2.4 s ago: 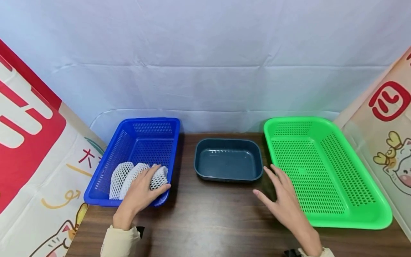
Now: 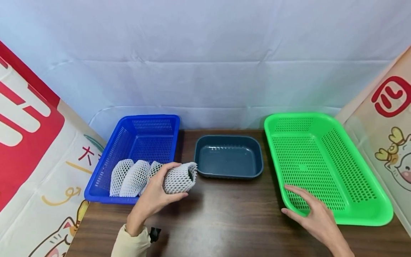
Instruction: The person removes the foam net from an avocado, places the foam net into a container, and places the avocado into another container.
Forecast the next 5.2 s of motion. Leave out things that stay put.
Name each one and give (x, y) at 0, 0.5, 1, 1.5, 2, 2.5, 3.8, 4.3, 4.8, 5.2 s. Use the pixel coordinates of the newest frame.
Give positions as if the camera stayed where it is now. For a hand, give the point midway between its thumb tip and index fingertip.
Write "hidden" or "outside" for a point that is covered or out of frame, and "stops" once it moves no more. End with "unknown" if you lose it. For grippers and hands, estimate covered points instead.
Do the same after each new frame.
white foam net: (180, 178) (205, 191) (215, 198) (222, 203) (226, 205) (223, 205) (220, 205) stops
dark green avocado: (180, 178) (204, 191) (214, 198) (221, 203) (223, 205) (222, 206) (222, 206) (224, 206) stops
left hand: (189, 180) (212, 191) (222, 198) (229, 203) (232, 206) (224, 204) (217, 205) stops
right hand: (287, 197) (287, 197) (287, 196) (287, 197) (287, 197) (287, 196) (252, 200) (238, 207) (233, 207) (233, 207)

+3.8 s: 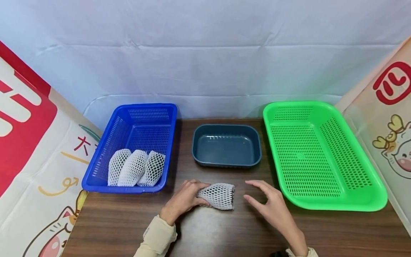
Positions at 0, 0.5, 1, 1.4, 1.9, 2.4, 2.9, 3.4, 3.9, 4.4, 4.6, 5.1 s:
white foam net: (217, 196) (217, 196) (216, 195) (216, 195) (215, 193) (212, 187) (212, 171) (208, 148) (207, 143) (212, 143) (212, 142) (210, 140)
dark green avocado: (220, 196) (222, 196) (224, 196) (225, 196) (230, 194) (238, 188) (254, 176) (294, 170) (297, 176) stops
left hand: (215, 195) (215, 195) (214, 195) (214, 195) (213, 193) (210, 188) (209, 170) (204, 153) (203, 144) (205, 144) (206, 143) (210, 143)
right hand: (249, 190) (236, 196) (231, 197) (230, 196) (234, 194) (244, 188) (263, 178) (301, 173) (303, 176) (303, 177) (302, 177) (300, 174)

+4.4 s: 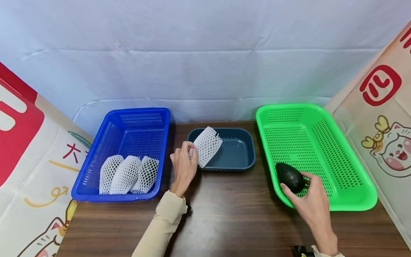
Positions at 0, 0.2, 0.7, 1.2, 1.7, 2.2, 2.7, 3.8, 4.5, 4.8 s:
dark green avocado: (290, 178) (290, 178) (290, 178) (290, 178) (290, 179) (289, 179) (288, 184) (289, 186) stops
left hand: (199, 147) (200, 147) (204, 147) (206, 150) (201, 151) (202, 152) (201, 153) (196, 163) (163, 161) (147, 164)
right hand: (296, 178) (296, 179) (294, 175) (293, 176) (293, 177) (292, 178) (290, 177) (288, 178) (279, 182) (278, 185)

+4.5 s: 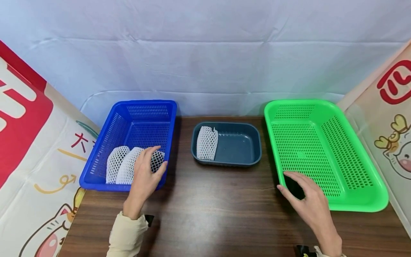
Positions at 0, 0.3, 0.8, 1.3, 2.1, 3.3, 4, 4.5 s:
white foam net: (128, 166) (128, 166) (128, 166) (138, 161) (137, 158) (141, 151) (157, 153) (178, 160)
dark green avocado: hidden hidden hidden hidden hidden (139, 153) (154, 154) (173, 161)
left hand: (169, 155) (153, 157) (140, 159) (141, 161) (138, 159) (145, 150) (162, 151) (181, 159)

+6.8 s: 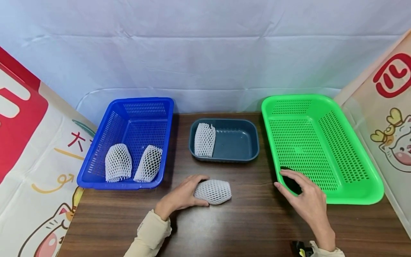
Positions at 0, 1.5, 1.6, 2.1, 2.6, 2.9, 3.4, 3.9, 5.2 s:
white foam net: (213, 191) (208, 190) (208, 190) (209, 192) (208, 191) (208, 191) (206, 181) (202, 159) (211, 139)
dark green avocado: (214, 191) (216, 190) (216, 190) (220, 190) (222, 190) (224, 189) (234, 181) (259, 172) (311, 169)
left hand: (214, 190) (207, 191) (207, 191) (207, 193) (207, 194) (207, 192) (204, 181) (198, 164) (203, 145)
right hand: (282, 179) (241, 189) (235, 190) (225, 189) (222, 189) (224, 189) (239, 181) (266, 174) (315, 167)

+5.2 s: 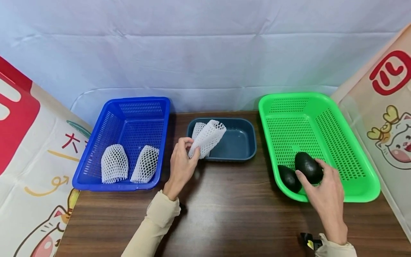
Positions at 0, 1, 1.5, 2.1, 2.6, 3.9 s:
white foam net: (208, 138) (223, 140) stops
left hand: (200, 145) (222, 144) (220, 145) (214, 152) (213, 154) (174, 148)
right hand: (312, 165) (315, 166) (315, 167) (313, 169) (309, 169) (274, 171)

